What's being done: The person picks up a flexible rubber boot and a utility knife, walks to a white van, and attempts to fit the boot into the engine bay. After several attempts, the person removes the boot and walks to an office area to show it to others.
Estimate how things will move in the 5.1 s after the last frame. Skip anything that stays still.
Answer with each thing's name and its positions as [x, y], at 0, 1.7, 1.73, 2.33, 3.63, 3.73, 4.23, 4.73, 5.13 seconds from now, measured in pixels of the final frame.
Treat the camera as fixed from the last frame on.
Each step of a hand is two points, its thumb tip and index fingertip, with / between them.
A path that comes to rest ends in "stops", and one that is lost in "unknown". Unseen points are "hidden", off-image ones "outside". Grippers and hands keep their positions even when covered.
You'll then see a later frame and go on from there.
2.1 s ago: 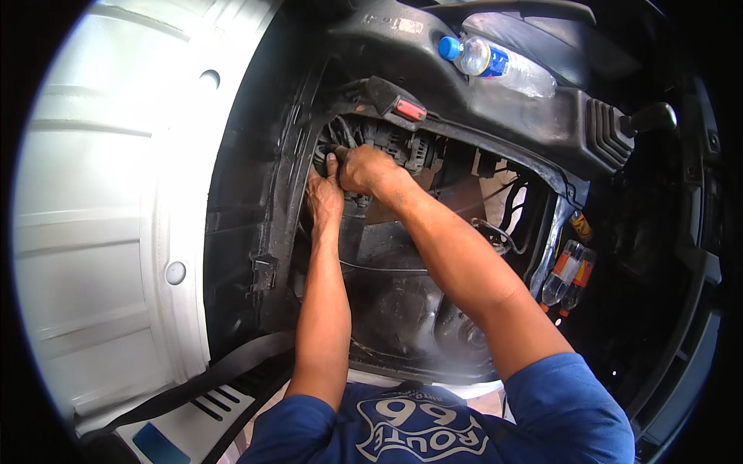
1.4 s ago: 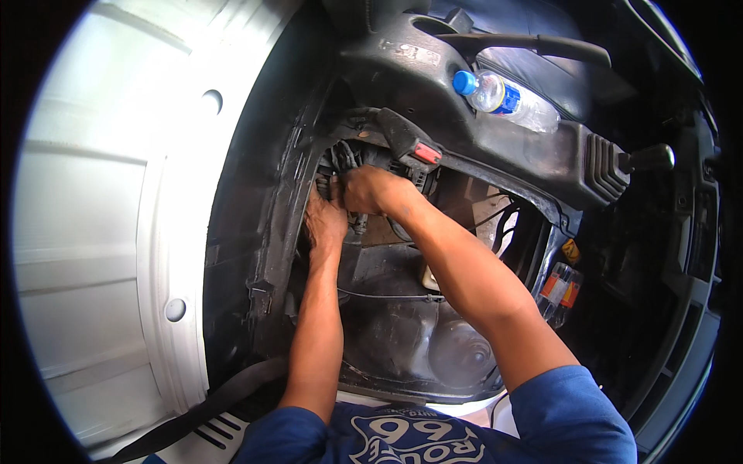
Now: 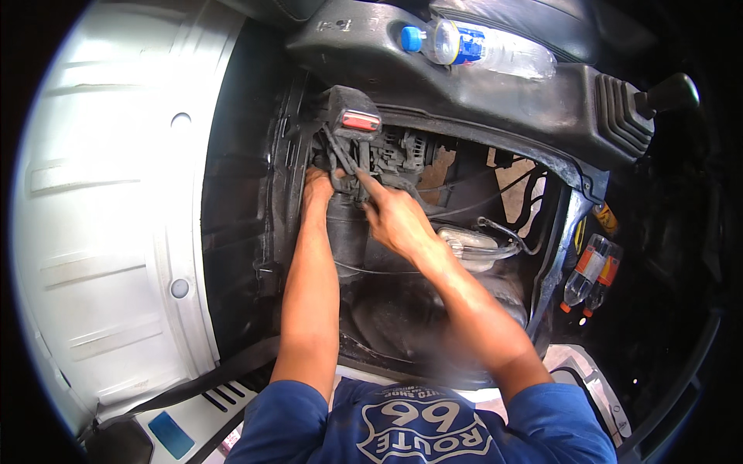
left hand: [343, 173]/[323, 168] [311, 171]/[307, 177] [315, 171]/[308, 178] [351, 198]/[327, 186] [318, 167]/[315, 169] [320, 173]/[319, 180] [327, 191]/[320, 183] [322, 186]/[322, 178] [324, 194]/[319, 184]
right hand: [371, 210]/[365, 177] [414, 259]/[411, 234] [415, 257]/[412, 233] [347, 183]/[338, 193] [352, 182]/[345, 185] [351, 181]/[345, 185] [346, 184]/[342, 188] stops

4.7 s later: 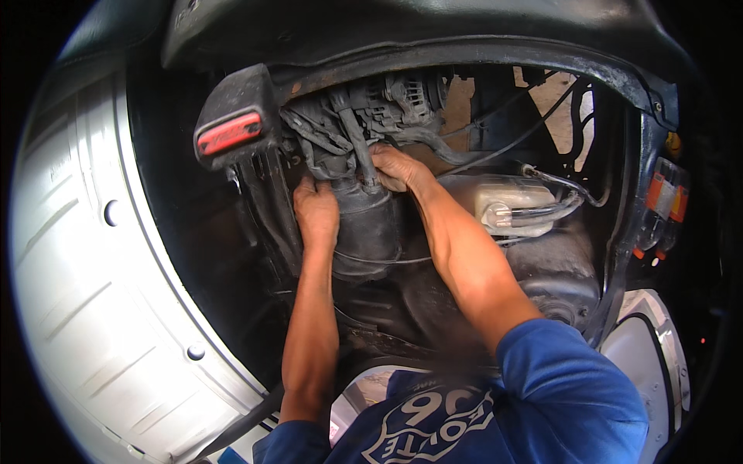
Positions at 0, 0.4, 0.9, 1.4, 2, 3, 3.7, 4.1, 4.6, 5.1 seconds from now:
left hand: [319, 174]/[319, 163] [327, 182]/[320, 171] [269, 130]/[287, 125] [285, 136]/[287, 143] [346, 137]/[323, 136] [344, 124]/[325, 132] [337, 132]/[319, 141] [333, 134]/[306, 146] [335, 137]/[317, 144] [347, 131]/[314, 146]
right hand: [355, 161]/[352, 164] [358, 163]/[350, 162] [344, 170]/[337, 174] [343, 158]/[337, 165] [386, 149]/[398, 141] [356, 154]/[355, 127] [382, 169]/[372, 150] [362, 183]/[345, 148] [383, 163]/[358, 151] [375, 173]/[367, 155]

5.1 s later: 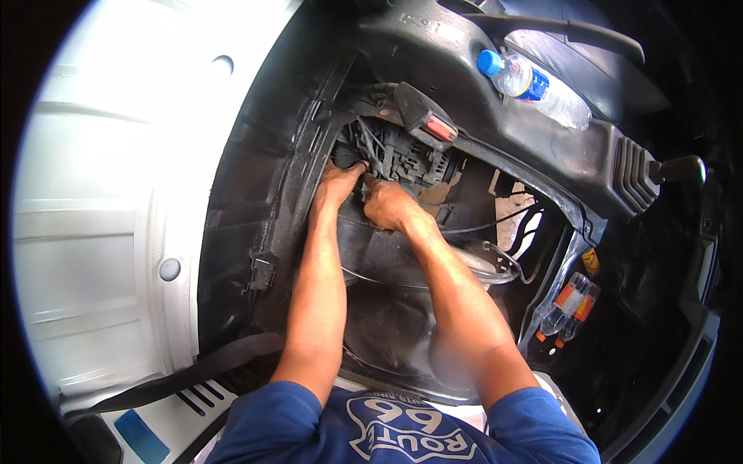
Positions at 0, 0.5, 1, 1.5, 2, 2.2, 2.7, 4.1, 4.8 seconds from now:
left hand: [365, 162]/[323, 158] [356, 161]/[331, 156] [362, 162]/[327, 143] [362, 161]/[335, 148] [359, 164]/[336, 149] [347, 164]/[325, 153] [350, 172]/[324, 160] [329, 161]/[309, 153] [315, 180]/[309, 183]
right hand: [371, 204]/[367, 188] [366, 195]/[363, 189] [409, 213]/[407, 214] [405, 220]/[403, 216] [399, 225]/[402, 220] [395, 209]/[397, 213] [357, 186]/[351, 191] [336, 181]/[331, 187] [342, 182]/[333, 191]

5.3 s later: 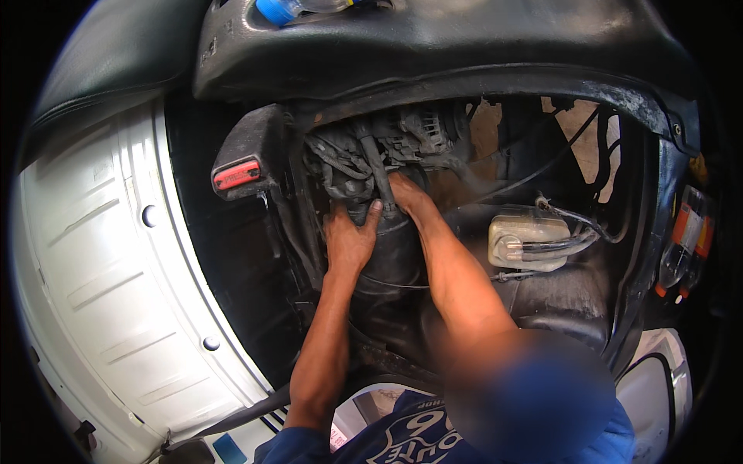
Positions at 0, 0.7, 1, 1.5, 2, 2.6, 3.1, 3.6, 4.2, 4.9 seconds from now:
left hand: [366, 201]/[348, 204] [364, 211]/[345, 210] [373, 224]/[353, 201] [379, 219]/[354, 200] [374, 217]/[353, 202] [351, 158]/[343, 159] [362, 168]/[353, 165] [362, 167]/[345, 161] [363, 156]/[353, 156] [365, 153]/[355, 157]
right hand: [365, 179]/[373, 187] [371, 182]/[368, 198] [370, 192]/[368, 189] [371, 190]/[368, 192] [371, 194]/[370, 195] [383, 176]/[381, 175] [384, 178]/[384, 182] [393, 180]/[390, 182] [399, 172]/[395, 177] [390, 195]/[385, 154]

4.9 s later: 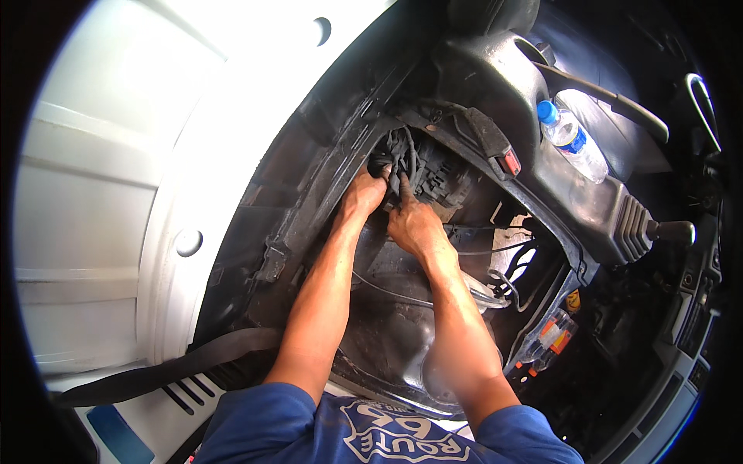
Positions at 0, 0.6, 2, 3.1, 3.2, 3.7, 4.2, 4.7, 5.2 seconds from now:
black ribbed rubber boot: [380, 164] [372, 162] [362, 157] [365, 167] [363, 161] hidden hidden hidden hidden
left hand: [389, 164]/[363, 156] [378, 165]/[359, 156] [378, 179]/[365, 164] [385, 185]/[355, 160] [384, 186]/[354, 155] [355, 164]/[341, 132] [356, 163]/[346, 149] [349, 166]/[329, 128] [361, 184]/[356, 138]
right hand: [395, 207]/[404, 177] [381, 200]/[384, 178] [410, 258]/[408, 247] [411, 223]/[409, 217] [417, 235]/[416, 229] [438, 242]/[440, 239] [418, 251]/[416, 243] [430, 257]/[429, 246] [429, 259]/[427, 247]

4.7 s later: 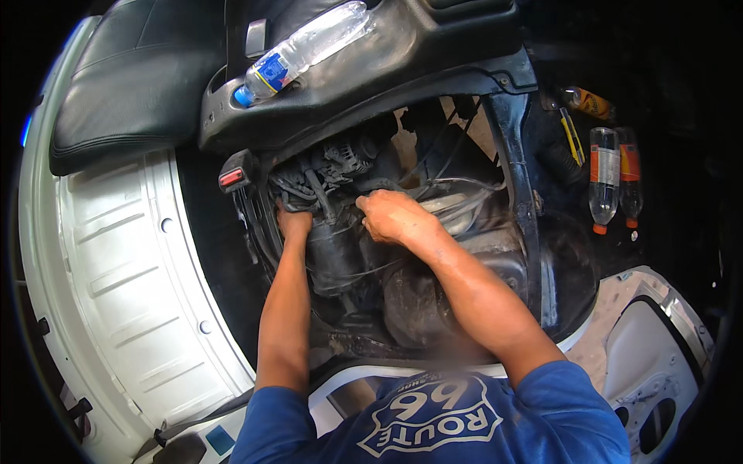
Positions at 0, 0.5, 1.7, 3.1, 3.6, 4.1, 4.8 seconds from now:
black ribbed rubber boot: hidden hidden [392, 363] [516, 443] outside outside outside
left hand: [305, 205]/[276, 198] [308, 213]/[274, 197] [403, 384]/[396, 344] [503, 448]/[518, 444] outside/[521, 461] outside outside
right hand: [371, 220]/[370, 211] [375, 221]/[368, 213] [413, 381]/[415, 363] [518, 448]/[523, 447] outside outside outside

